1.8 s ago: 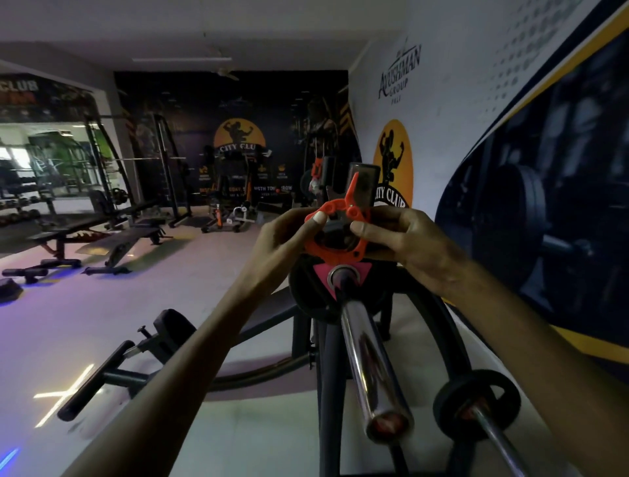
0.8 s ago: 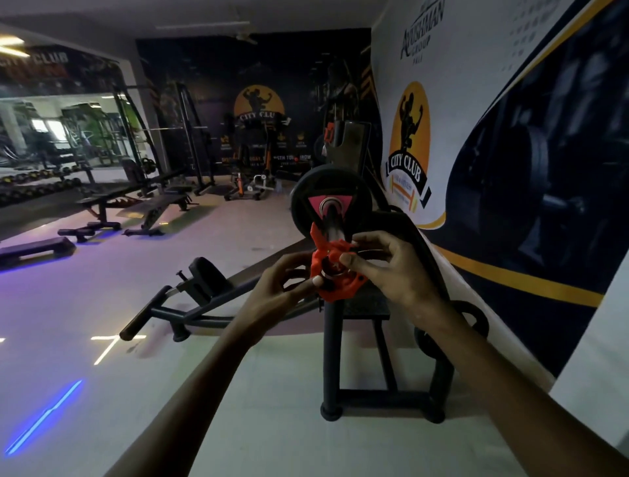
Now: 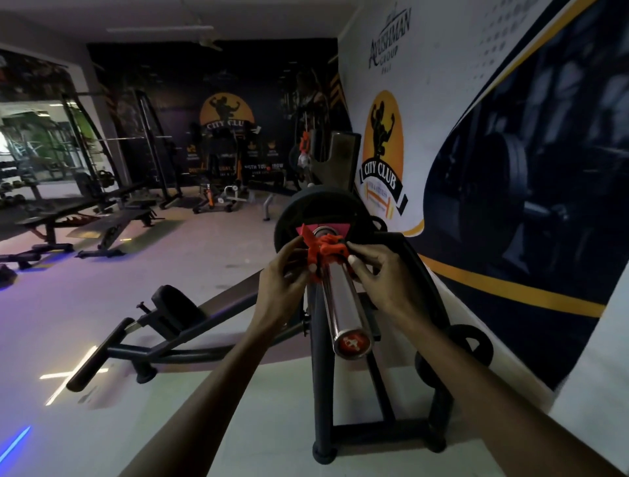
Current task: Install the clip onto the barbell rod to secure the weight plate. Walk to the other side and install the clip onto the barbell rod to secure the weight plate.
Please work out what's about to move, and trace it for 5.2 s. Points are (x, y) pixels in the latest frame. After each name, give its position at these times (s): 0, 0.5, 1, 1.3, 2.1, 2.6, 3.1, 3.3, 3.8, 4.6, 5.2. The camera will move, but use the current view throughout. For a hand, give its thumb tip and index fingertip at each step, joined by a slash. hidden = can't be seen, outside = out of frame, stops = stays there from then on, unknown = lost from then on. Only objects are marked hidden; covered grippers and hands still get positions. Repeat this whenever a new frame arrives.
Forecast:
orange barbell collar clip: (327, 252) (324, 241) (326, 243) (322, 241) (325, 241) (327, 238) (327, 238) hidden hidden hidden hidden
left hand: (314, 268)/(307, 238) (308, 250)/(307, 214) (311, 250)/(315, 215) (308, 250)/(305, 226) (310, 252)/(311, 238) (254, 354)/(249, 343) outside/(39, 463) outside outside outside outside
right hand: (351, 259)/(348, 242) (342, 242)/(339, 229) (347, 257)/(324, 200) (342, 256)/(325, 211) (340, 263)/(344, 222) (323, 346)/(328, 323) (126, 448)/(147, 405) (52, 462)/(77, 422) outside outside outside

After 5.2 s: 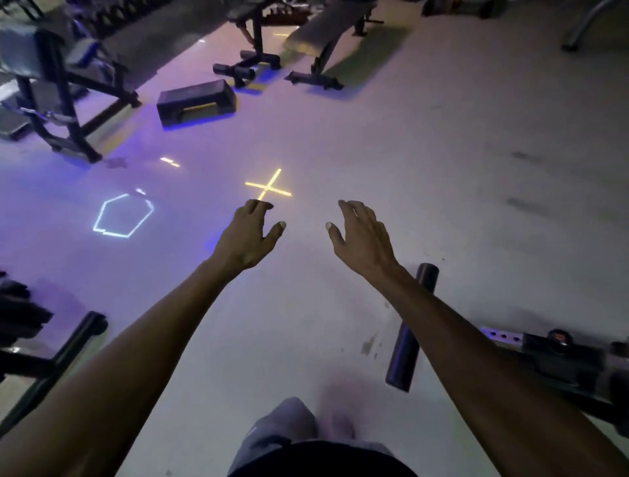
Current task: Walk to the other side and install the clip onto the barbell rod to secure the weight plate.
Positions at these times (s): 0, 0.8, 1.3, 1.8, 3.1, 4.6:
left hand: (281, 222)/(269, 206) (417, 39)/(414, 34) outside outside outside unknown
right hand: (333, 225)/(345, 205) (448, 55)/(463, 49) outside outside outside unknown

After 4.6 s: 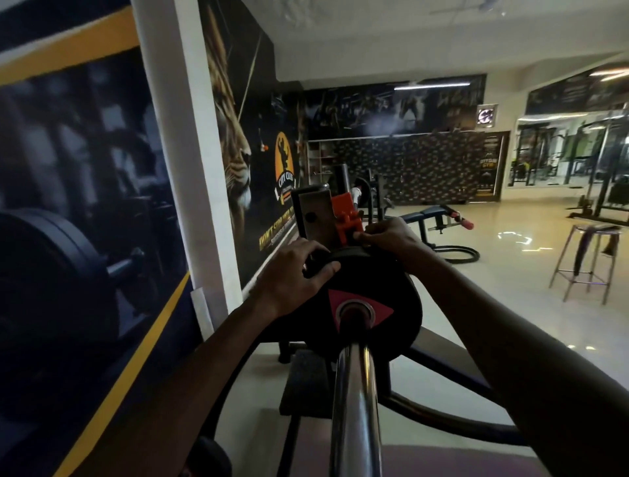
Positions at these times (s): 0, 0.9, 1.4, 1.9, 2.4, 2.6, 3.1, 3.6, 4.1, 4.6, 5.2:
orange barbell collar clip: (347, 219) (358, 209) (373, 289) outside outside outside (353, 355) (346, 320) (352, 320) (350, 323) (355, 322)
left hand: (338, 265)/(330, 259) (356, 214)/(342, 209) (364, 326)/(338, 279) outside outside outside/(316, 471) (332, 371)/(329, 343) (334, 333)/(325, 306) (333, 319)/(340, 282) (338, 322)/(336, 292) (338, 320)/(335, 325)
right hand: (353, 238)/(361, 244) (349, 235)/(359, 228) (421, 319)/(411, 260) outside outside outside (382, 374)/(376, 342) (370, 321)/(365, 304) (372, 319)/(366, 307) (364, 335)/(336, 273) (371, 335)/(361, 297)

